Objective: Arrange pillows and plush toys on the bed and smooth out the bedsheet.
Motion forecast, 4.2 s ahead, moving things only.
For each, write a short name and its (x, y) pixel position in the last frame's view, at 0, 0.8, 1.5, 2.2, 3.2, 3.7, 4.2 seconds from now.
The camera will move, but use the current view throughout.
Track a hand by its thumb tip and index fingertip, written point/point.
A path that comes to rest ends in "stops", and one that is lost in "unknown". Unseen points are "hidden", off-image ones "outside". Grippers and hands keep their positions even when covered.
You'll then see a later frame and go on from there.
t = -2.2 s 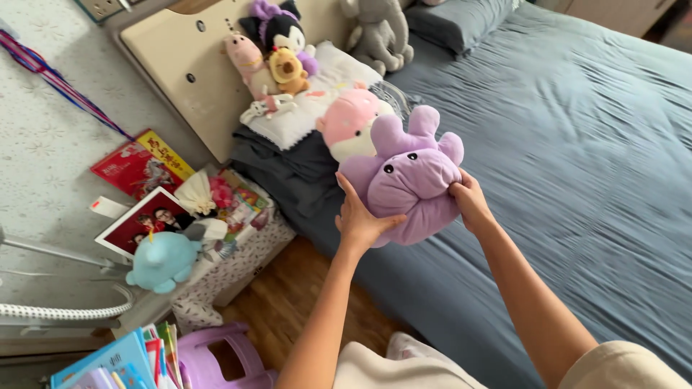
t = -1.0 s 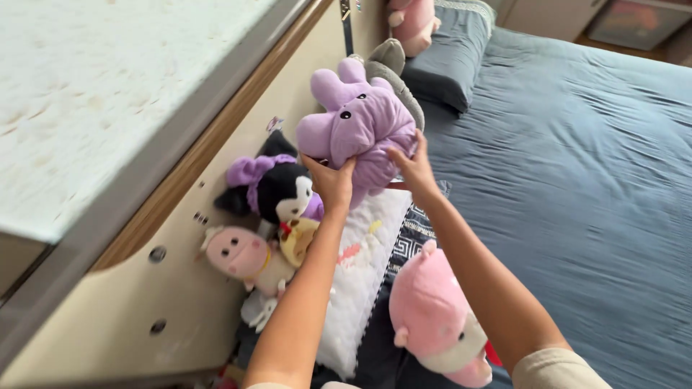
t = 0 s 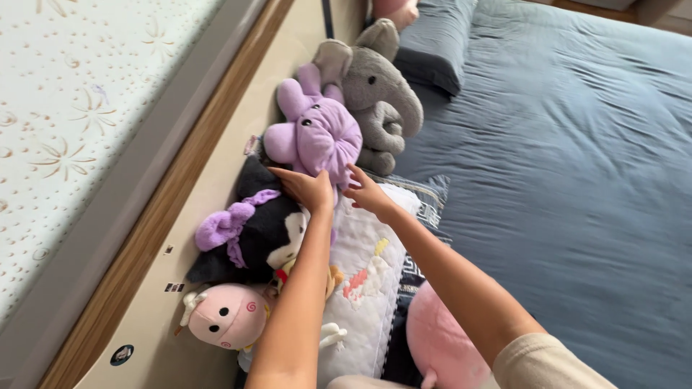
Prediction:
purple plush toy: (321, 132) (381, 242) hidden hidden hidden hidden hidden
blue-gray bedsheet: (568, 184) (568, 184) (568, 184) (568, 184) (568, 184) outside outside
left hand: (323, 170)/(268, 167) (562, 379)/(538, 338) outside outside outside outside outside
right hand: (343, 193)/(347, 163) outside/(559, 367) outside outside outside outside outside

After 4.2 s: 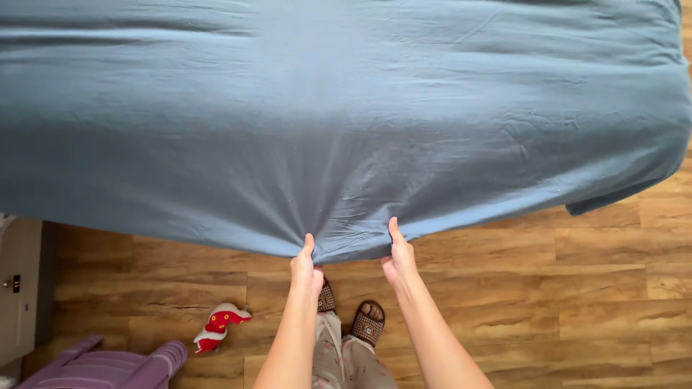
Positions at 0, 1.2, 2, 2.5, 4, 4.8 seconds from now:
blue-gray bedsheet: (341, 113) (373, 108) (529, 3) outside outside outside
left hand: (308, 235)/(313, 237) (308, 257)/(298, 265) (612, 135)/(613, 124) (634, 86)/(625, 57) (640, 37)/(624, 37) outside
right hand: (396, 220)/(383, 222) (452, 260)/(445, 266) (634, 144)/(663, 122) (658, 66)/(644, 39) outside outside

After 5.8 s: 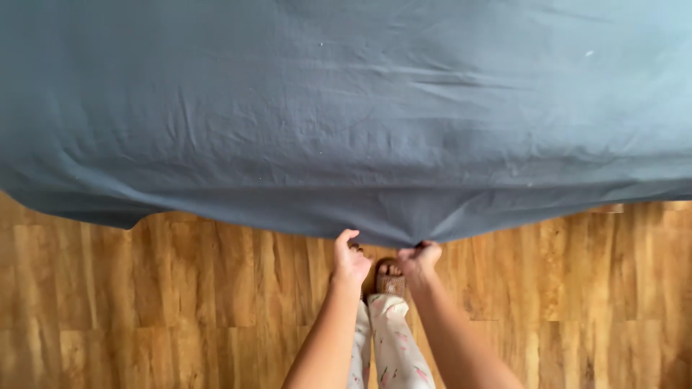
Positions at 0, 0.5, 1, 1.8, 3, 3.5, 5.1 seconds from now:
blue-gray bedsheet: (351, 113) (376, 114) (390, 97) (354, 121) (412, 43) outside outside
left hand: (356, 230)/(357, 225) (348, 246)/(349, 237) (339, 259)/(337, 253) (302, 236)/(301, 232) (404, 86)/(398, 54) (449, 43)/(433, 6) (395, 47)/(376, 10)
right hand: (426, 236)/(420, 222) (445, 239)/(428, 232) (419, 244)/(410, 245) (422, 224)/(415, 222) (439, 88)/(446, 51) (482, 73)/(480, 35) (629, 1)/outside

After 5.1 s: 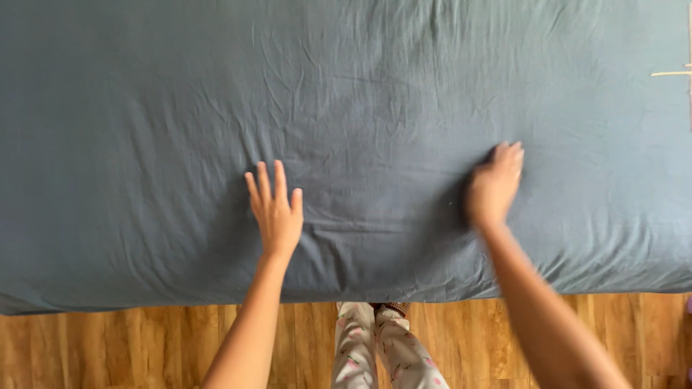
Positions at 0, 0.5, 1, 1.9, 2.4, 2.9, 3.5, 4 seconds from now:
blue-gray bedsheet: (346, 146) (290, 158) (242, 164) (296, 142) (383, 166) outside stops
left hand: (299, 193)/(279, 165) (236, 200)/(211, 177) (177, 226)/(156, 207) (202, 223)/(178, 203) (357, 236)/(327, 212) unknown
right hand: (488, 176)/(484, 160) (378, 154)/(380, 131) (287, 143)/(282, 117) (450, 221)/(480, 202) (431, 218)/(442, 187) (686, 335)/outside outside outside

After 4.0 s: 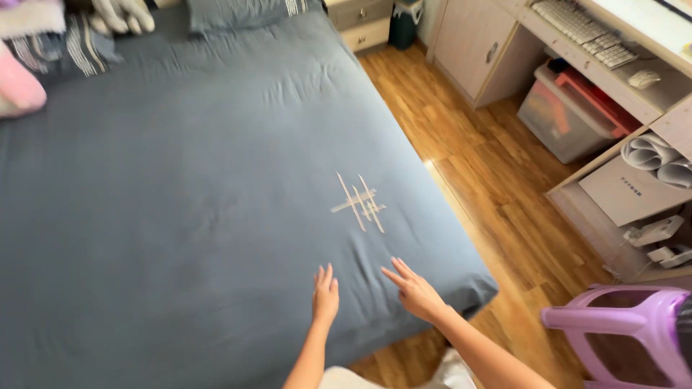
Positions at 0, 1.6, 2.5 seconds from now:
left hand: (334, 281)/(329, 265) (445, 249)/(432, 241) (366, 49)/(357, 43)
right hand: (406, 293)/(385, 269) (500, 159)/(492, 145) (423, 25)/(412, 22)

